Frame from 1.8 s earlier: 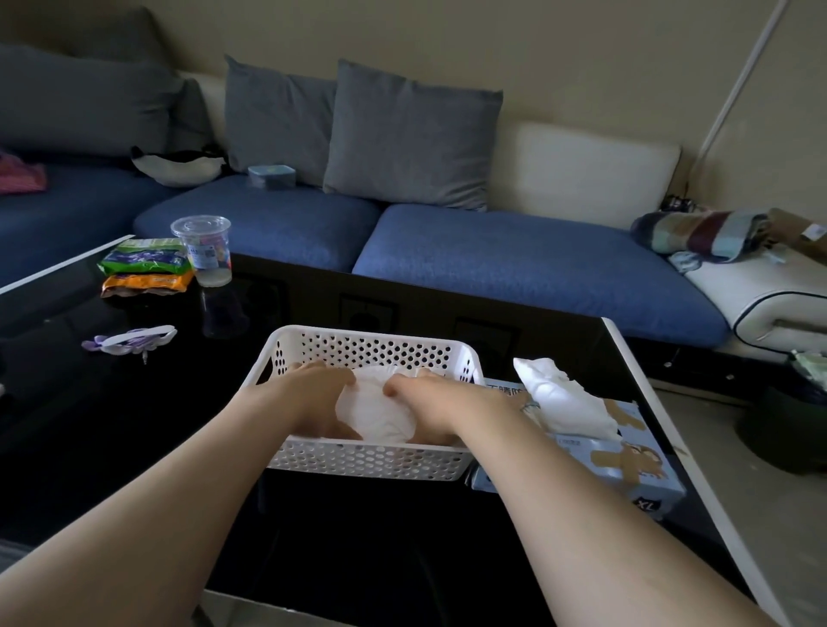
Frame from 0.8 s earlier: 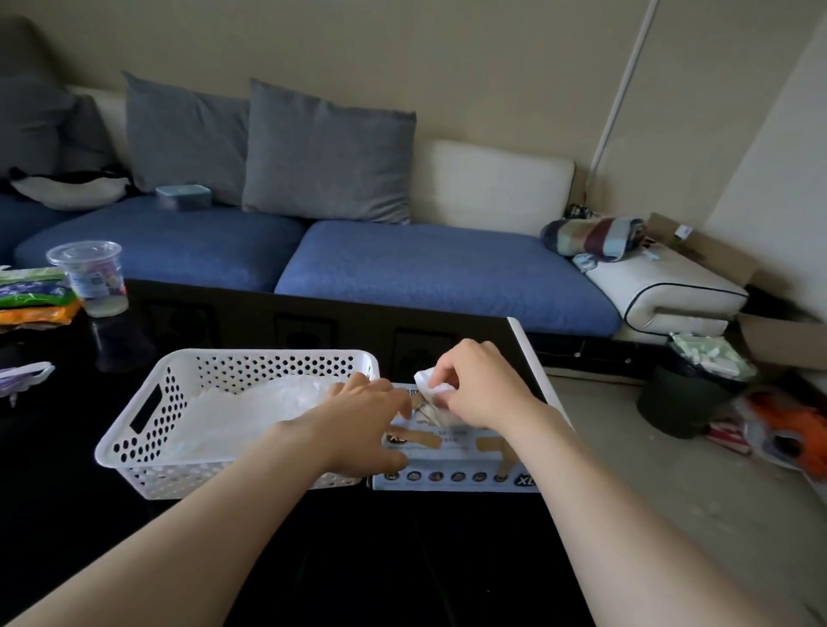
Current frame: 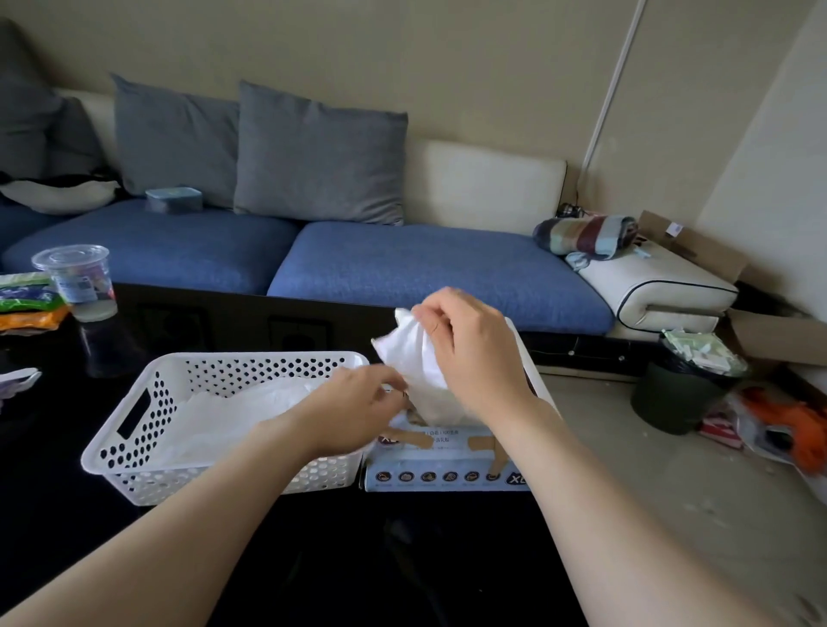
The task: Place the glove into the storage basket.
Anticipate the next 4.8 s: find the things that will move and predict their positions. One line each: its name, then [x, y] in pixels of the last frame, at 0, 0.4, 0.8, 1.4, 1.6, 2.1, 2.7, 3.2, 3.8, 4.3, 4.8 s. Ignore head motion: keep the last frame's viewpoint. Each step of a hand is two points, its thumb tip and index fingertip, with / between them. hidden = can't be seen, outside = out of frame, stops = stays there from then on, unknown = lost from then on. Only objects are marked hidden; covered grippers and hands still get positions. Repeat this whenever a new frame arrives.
white disposable glove: [416, 362] [395, 351] [381, 398] [331, 406] [311, 437] [264, 480] [215, 430] [259, 419] [166, 426] [179, 423] [207, 430]
left hand: [401, 393]/[409, 393] [353, 351]/[385, 367] [376, 334]/[369, 373] [330, 317]/[305, 363] [316, 354]/[291, 397] [298, 386]/[259, 426] [276, 295]/[271, 340] [265, 330]/[267, 362] [200, 371]/[176, 381] [248, 420]/[254, 400] [252, 461]/[263, 415]
right hand: [421, 305]/[430, 321] [430, 293]/[429, 315] [390, 341]/[394, 364] [363, 369]/[367, 388] [339, 382]/[354, 402] [309, 425]/[333, 439] [325, 364]/[327, 370] [329, 359]/[336, 357] [252, 386]/[258, 363] [251, 460]/[266, 386] [299, 463]/[280, 404]

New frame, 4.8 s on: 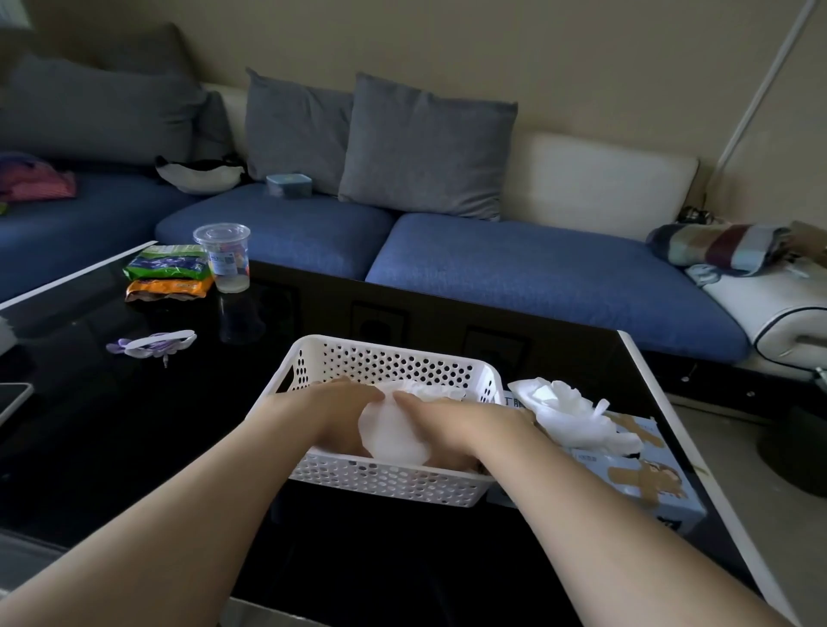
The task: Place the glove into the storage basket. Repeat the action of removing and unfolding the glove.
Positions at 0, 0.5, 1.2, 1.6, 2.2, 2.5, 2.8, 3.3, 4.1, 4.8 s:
white disposable glove: [393, 427] [488, 458] stops
white disposable glove: [571, 416] [571, 412] [572, 405] [599, 411] [587, 400] [554, 404] [535, 411] [538, 412] [552, 436] [426, 419]
left hand: [377, 450]/[383, 404] [415, 388]/[411, 378] [538, 479]/[542, 440] [530, 470]/[542, 445] [522, 400]/[547, 407] [521, 327]/[540, 365] [497, 322]/[523, 336] [476, 341]/[484, 371] [513, 307]/[497, 351] [379, 349]/[380, 359]
right hand: [418, 459]/[399, 395] [455, 386]/[448, 372] [569, 404]/[617, 439] [613, 404]/[631, 418] [610, 341]/[616, 359] [564, 348]/[579, 367] [535, 381]/[549, 346] [540, 406]/[535, 372] [559, 387]/[569, 391] [442, 354]/[444, 355]

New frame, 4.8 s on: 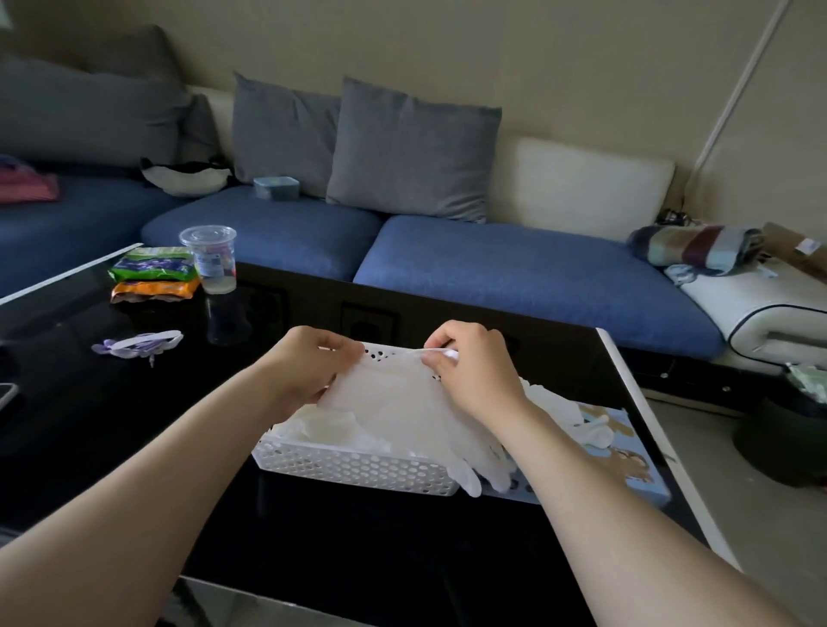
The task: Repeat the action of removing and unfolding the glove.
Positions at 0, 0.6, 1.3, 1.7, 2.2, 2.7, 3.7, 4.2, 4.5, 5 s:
white disposable glove: [407, 411] [360, 416] [390, 415] [356, 406] stops
white disposable glove: [569, 416] [569, 416] [569, 416] [541, 424] [535, 409] [555, 397] [563, 338] [563, 326] [513, 351] [496, 400]
left hand: [362, 345]/[364, 356] [307, 372]/[317, 366] [368, 442]/[370, 393] [440, 390]/[455, 393] [516, 475]/[514, 437] [530, 428]/[513, 419] [530, 436]/[518, 423] [510, 308]/[534, 335] [483, 306]/[487, 333] [481, 316]/[477, 340]
right hand: [424, 350]/[426, 350] [387, 363]/[386, 351] [424, 455]/[430, 425] [532, 380]/[518, 376] [536, 385]/[548, 412] [572, 352]/[597, 382] [617, 296]/[618, 312] [593, 277]/[607, 286] [528, 306]/[546, 290] [504, 345]/[498, 360]

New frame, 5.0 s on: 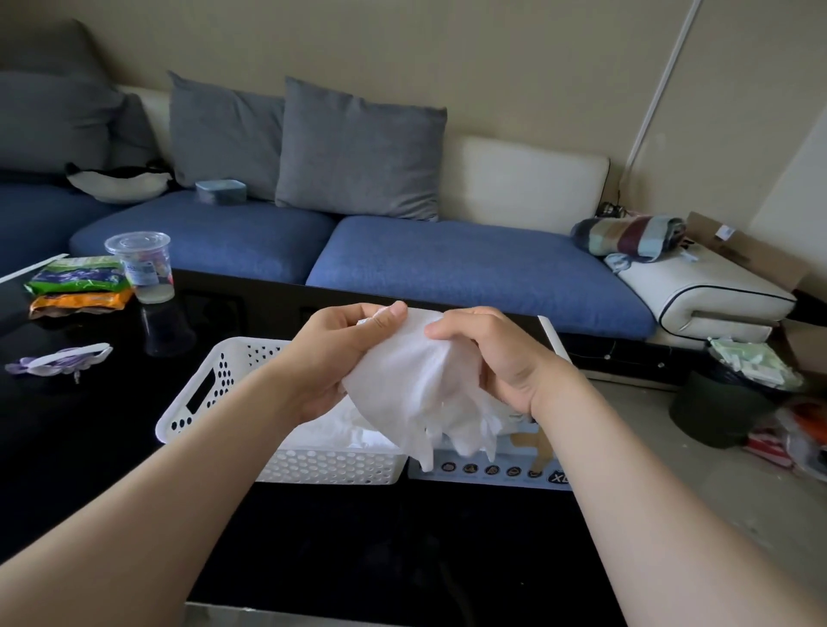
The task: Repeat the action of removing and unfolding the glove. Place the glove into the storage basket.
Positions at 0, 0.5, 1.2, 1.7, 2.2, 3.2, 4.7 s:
white disposable glove: [416, 385] [373, 413] [311, 409] [305, 407] [324, 413] [352, 427] [352, 427]
white disposable glove: [475, 398] [475, 398] [475, 398] [475, 398] [475, 398] [474, 382] [423, 373]
left hand: [402, 306]/[404, 331] [336, 363]/[327, 358] [268, 374]/[282, 380] [269, 399]/[282, 377] [309, 445]/[310, 393] [445, 394]/[441, 370] [381, 313]/[403, 322]
right hand: [425, 333]/[420, 348] [392, 365]/[407, 366] [335, 360]/[343, 357] [326, 443]/[340, 383] [374, 444]/[337, 376] [476, 345]/[473, 357] [439, 332]/[462, 292]

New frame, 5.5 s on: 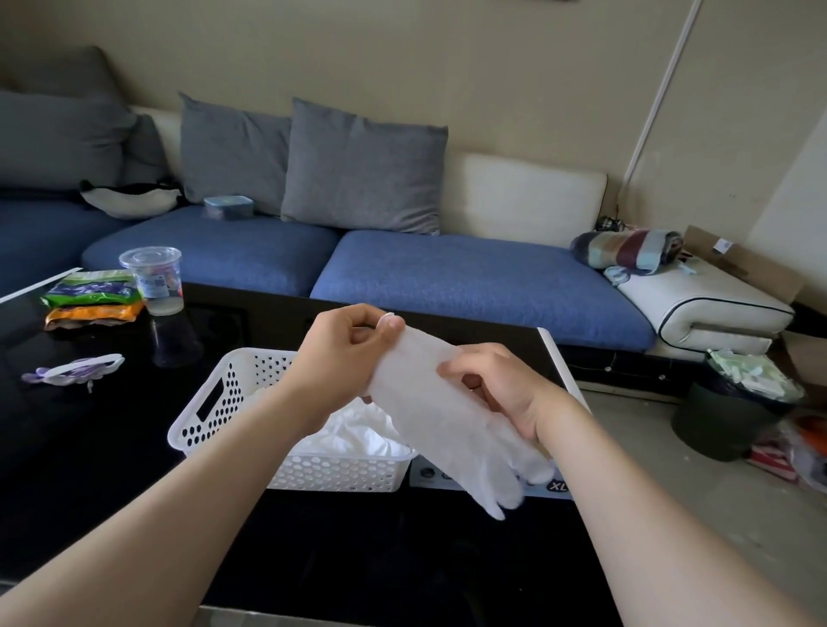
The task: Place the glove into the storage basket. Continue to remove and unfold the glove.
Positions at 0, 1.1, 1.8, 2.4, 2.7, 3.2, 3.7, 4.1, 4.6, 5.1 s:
white disposable glove: [446, 414] [311, 424] [329, 426] [287, 416] stops
white disposable glove: hidden hidden hidden hidden hidden [478, 414] [496, 391] [516, 368] [525, 353] [517, 380]
left hand: [395, 317]/[399, 337] [266, 372]/[248, 372] [320, 453]/[321, 392] [335, 386]/[332, 363] [435, 414]/[438, 392] [470, 464]/[467, 403] [473, 462]/[471, 398] [470, 460]/[472, 400] [471, 459]/[472, 422] [486, 470]/[509, 394]
right hand: [436, 369]/[434, 380] [332, 383]/[354, 372] [355, 460]/[333, 394] [377, 370]/[369, 362] [477, 390]/[463, 378] [489, 406]/[498, 424] [515, 361]/[535, 384] [553, 323]/[550, 337] [573, 297]/[564, 303] [493, 356]/[519, 325]

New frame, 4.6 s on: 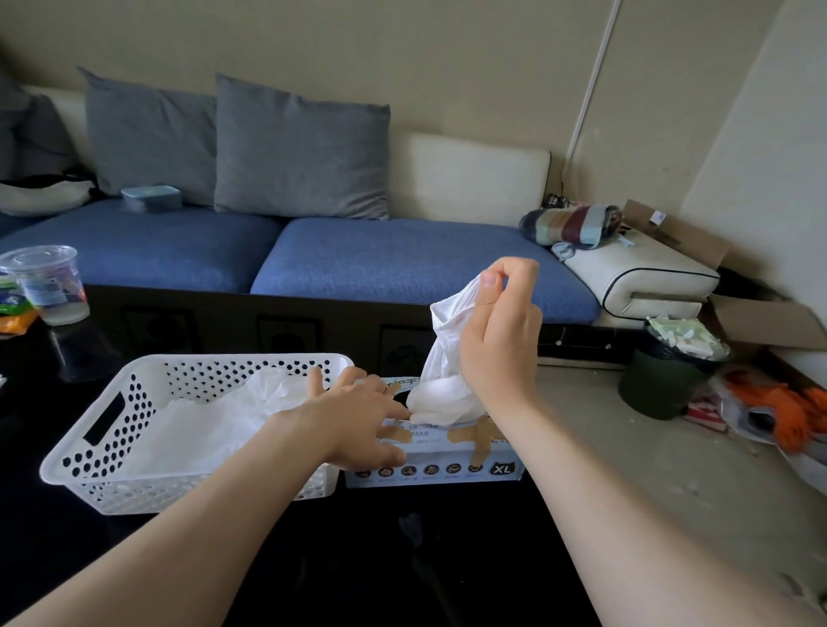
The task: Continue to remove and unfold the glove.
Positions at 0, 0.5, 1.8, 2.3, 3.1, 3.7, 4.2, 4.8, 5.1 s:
white disposable glove: [452, 336] [451, 365] [399, 343] [380, 385] [374, 389] [293, 406] [236, 424] [245, 426] [248, 427]
left hand: [408, 452]/[411, 412] [424, 462]/[446, 380] [338, 283]/[382, 316] [346, 290]/[349, 334] [336, 311]/[334, 336] [237, 340]/[236, 366] [174, 374]/[140, 388] [210, 415]/[213, 393] [240, 448]/[229, 409]
right hand: [497, 274]/[490, 281] [422, 342]/[453, 307] [376, 301]/[388, 303] [364, 345]/[372, 342] [398, 361]/[391, 377] [321, 349]/[323, 358] [251, 376]/[276, 362] [254, 458]/[269, 398] [298, 456]/[282, 425]

